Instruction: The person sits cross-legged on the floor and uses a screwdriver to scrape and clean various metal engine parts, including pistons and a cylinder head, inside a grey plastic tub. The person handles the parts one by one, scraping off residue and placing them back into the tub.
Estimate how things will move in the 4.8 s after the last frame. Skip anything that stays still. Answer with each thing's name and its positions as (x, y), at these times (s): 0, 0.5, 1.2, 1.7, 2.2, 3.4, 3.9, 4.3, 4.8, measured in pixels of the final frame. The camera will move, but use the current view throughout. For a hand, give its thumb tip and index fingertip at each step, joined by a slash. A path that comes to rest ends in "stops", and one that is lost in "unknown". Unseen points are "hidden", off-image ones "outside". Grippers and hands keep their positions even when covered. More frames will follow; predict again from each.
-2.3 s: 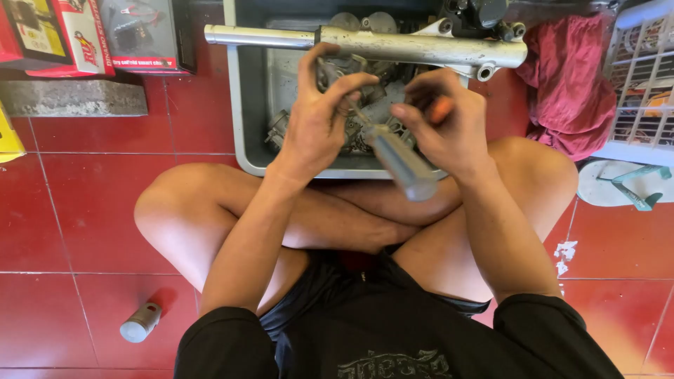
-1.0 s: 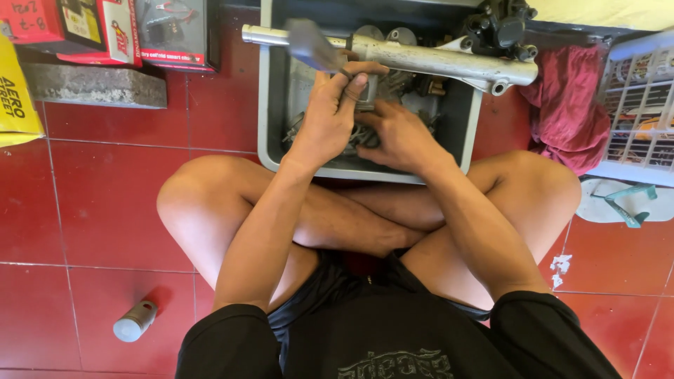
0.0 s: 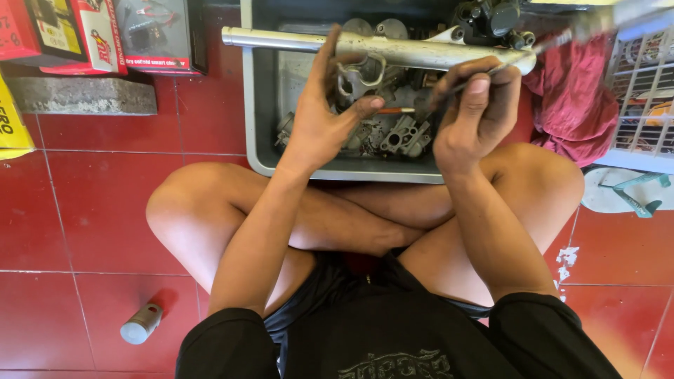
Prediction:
metal piston: (359, 79) (345, 89) (369, 104) (372, 98) (315, 85) (291, 107) (363, 88) (367, 81) (368, 82)
dark-handled screwdriver: (563, 38) (446, 52) (491, 167) (444, 132) (374, 73) hidden (298, 107) stops
orange-handled paintbrush: (398, 111) (398, 111) (398, 111) (398, 111) (398, 111) (384, 109) (470, 55) (408, 87) (412, 92)
left hand: (381, 107)/(335, 30) (322, 63)/(354, 54) (390, 114)/(378, 74) (387, 118)/(378, 73) (306, 54)/(302, 32) (247, 117)/(302, 67) (373, 112)/(361, 58) (381, 105)/(370, 54) (388, 100)/(367, 52)
right hand: (484, 79)/(475, 80) (422, 114)/(419, 111) (419, 128)/(444, 120) (377, 106)/(388, 98) (373, 112)/(378, 104) (402, 119)/(409, 102) (458, 65)/(482, 39) (392, 97)/(391, 83) (391, 94)/(398, 84)

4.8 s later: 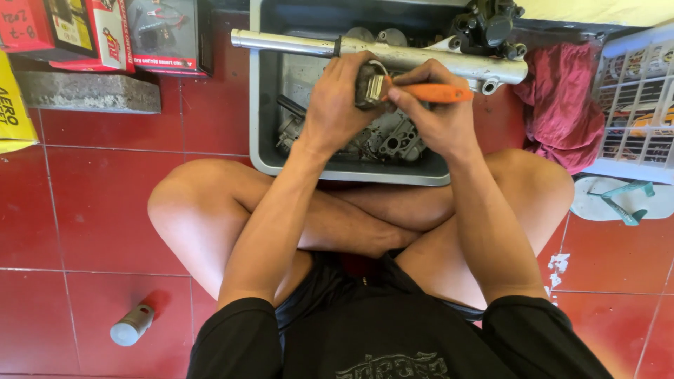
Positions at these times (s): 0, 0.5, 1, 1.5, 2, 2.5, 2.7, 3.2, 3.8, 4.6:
metal piston: (370, 85) (373, 88) (371, 80) (370, 81) (366, 79) (369, 88) (370, 94) (379, 111) (377, 99) (405, 132)
left hand: (388, 103)/(370, 57) (380, 105)/(372, 58) (389, 100)/(370, 47) (391, 102)/(371, 49) (389, 98)/(368, 45) (383, 111)/(376, 66) (378, 120)/(374, 73) (376, 137)/(384, 90) (381, 122)/(380, 69) (408, 159)/(410, 121)
right hand: (392, 96)/(400, 88) (400, 88)/(417, 91) (398, 89)/(409, 75) (415, 88)/(414, 79) (389, 91)/(393, 74) (389, 90)/(386, 84) (389, 91)/(385, 89) (394, 111)/(391, 107) (456, 59)/(450, 60) (417, 79)/(414, 83)

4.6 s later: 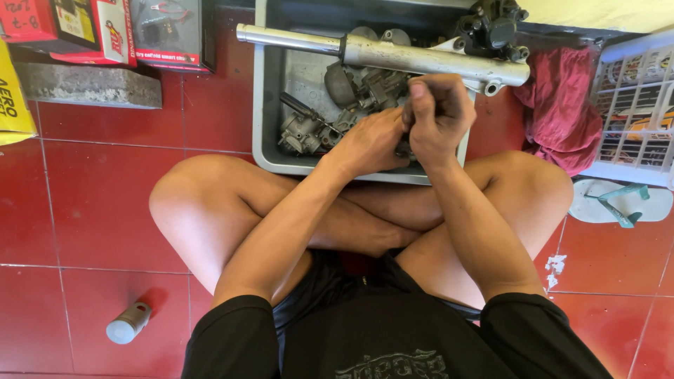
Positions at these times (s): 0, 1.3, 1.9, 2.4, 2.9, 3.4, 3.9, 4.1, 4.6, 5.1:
metal piston: (404, 135) (402, 136) (407, 124) (399, 126) (402, 123) (405, 120) (395, 105) (397, 124) (408, 129) (405, 124)
orange-handled paintbrush: hidden (433, 140) (439, 121) (418, 140) (407, 147) (402, 147) (398, 148) (424, 127) (424, 118) (424, 117)
left hand: (407, 161)/(409, 124) (410, 161)/(408, 126) (408, 149)/(407, 104) (406, 148)/(400, 111) (417, 137)/(420, 81) (408, 143)/(407, 97) (394, 124)/(397, 83) (404, 139)/(409, 98) (409, 146)/(416, 105) (409, 139)/(412, 98)
right hand: (417, 82)/(413, 87) (415, 116)/(420, 150) (428, 91)/(435, 130) (402, 108)/(414, 150) (390, 116)/(401, 150) (446, 87)/(444, 130) (375, 122)/(391, 155) (401, 99)/(416, 136) (487, 69)/(483, 105) (486, 63)/(483, 100)

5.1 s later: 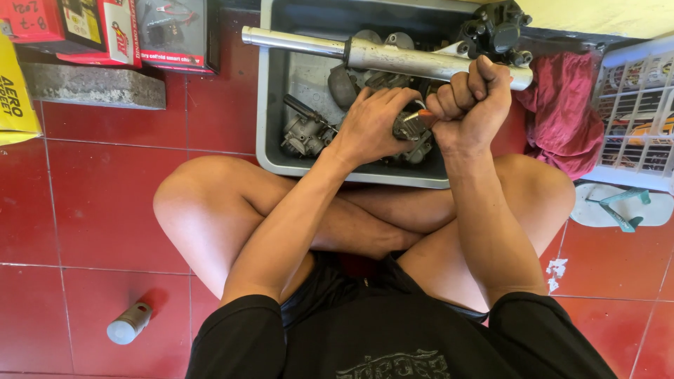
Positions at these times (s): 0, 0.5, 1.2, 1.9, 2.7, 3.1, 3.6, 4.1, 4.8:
metal piston: (409, 122) (407, 119) (401, 110) (392, 94) (404, 124) (401, 120) (406, 120) (408, 122) (398, 116)
orange-handled paintbrush: (428, 116) (421, 112) (437, 107) (436, 115) (420, 115) (438, 121) (421, 114) (446, 135) (432, 123)
left hand: (413, 138)/(416, 97) (403, 137)/(410, 90) (397, 125)/(402, 83) (399, 115)/(390, 70) (411, 144)/(414, 99) (419, 140)/(415, 99) (407, 132)/(412, 94) (422, 151)/(423, 103) (410, 136)/(405, 94)
right hand: (491, 62)/(487, 99) (478, 66)/(477, 103) (463, 73)/(465, 108) (471, 70)/(475, 107) (458, 66)/(461, 104) (419, 91)/(425, 133) (477, 72)/(474, 108) (423, 104)/(429, 141) (436, 85)/(443, 122)

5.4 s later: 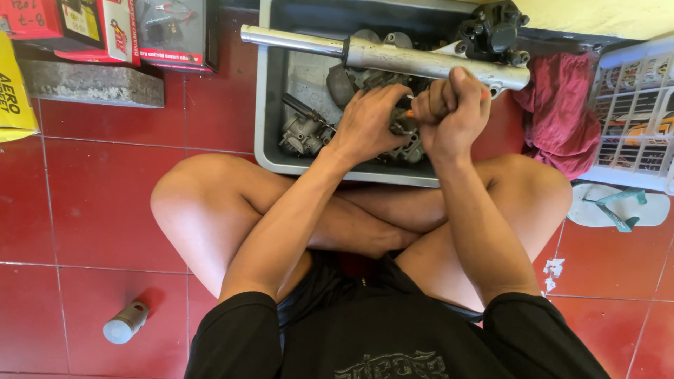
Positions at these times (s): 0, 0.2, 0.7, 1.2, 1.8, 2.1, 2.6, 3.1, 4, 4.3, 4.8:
metal piston: (401, 116) (402, 113) (403, 120) (407, 116) (407, 122) (402, 121) (405, 112) (366, 77) (365, 80) (383, 89) (387, 96)
orange-handled paintbrush: (416, 112) (443, 102) (444, 105) (421, 101) (447, 100) (443, 98) (435, 93) (453, 71) (435, 77) (418, 79) (419, 86)
left hand: (401, 136)/(405, 92) (407, 130)/(406, 96) (413, 140)/(411, 101) (403, 141)/(406, 95) (406, 144)/(412, 102) (411, 143)/(408, 98) (405, 133)/(405, 88) (387, 95)/(362, 53) (340, 63)/(365, 64) (378, 84)/(374, 73) (403, 119)/(398, 88)
right hand: (461, 73)/(460, 104) (427, 79)/(432, 104) (438, 78)/(445, 115) (465, 60)/(470, 90) (447, 80)/(452, 104) (436, 87)/(448, 119) (452, 63)/(449, 90) (484, 58)/(474, 61) (427, 78)/(432, 66) (404, 89)/(412, 73) (419, 83)/(413, 82)

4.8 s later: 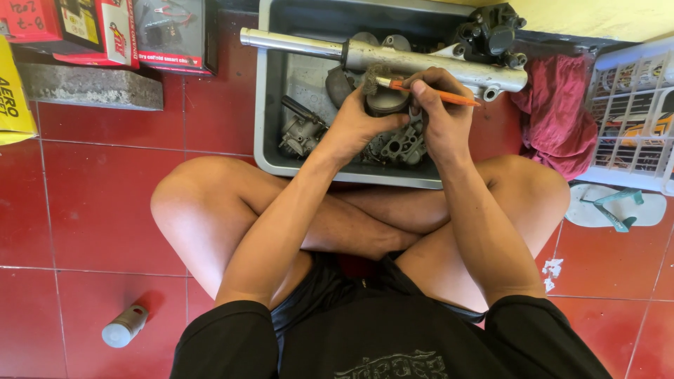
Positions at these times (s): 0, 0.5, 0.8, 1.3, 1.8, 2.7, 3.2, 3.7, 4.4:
metal piston: (386, 99) (385, 102) (380, 99) (383, 100) (388, 104) (395, 111) (377, 106) (386, 125) (388, 109)
orange-handled paintbrush: (419, 89) (428, 89) (411, 97) (428, 86) (432, 90) (434, 81) (436, 106) (429, 123) (453, 127)
left hand: (403, 122)/(398, 91) (397, 121)/(391, 78) (397, 117)/(386, 76) (398, 115)/(387, 77) (397, 123)/(391, 76) (400, 135)/(396, 63) (393, 125)/(368, 53) (384, 145)/(383, 73) (397, 135)/(385, 83)
right hand: (419, 87)/(413, 85) (396, 101)/(411, 87) (387, 119)/(387, 101) (392, 110)/(400, 90) (394, 99)/(403, 83) (398, 107)/(406, 88) (400, 126)/(405, 112) (386, 141)/(393, 130) (408, 131)/(418, 123)

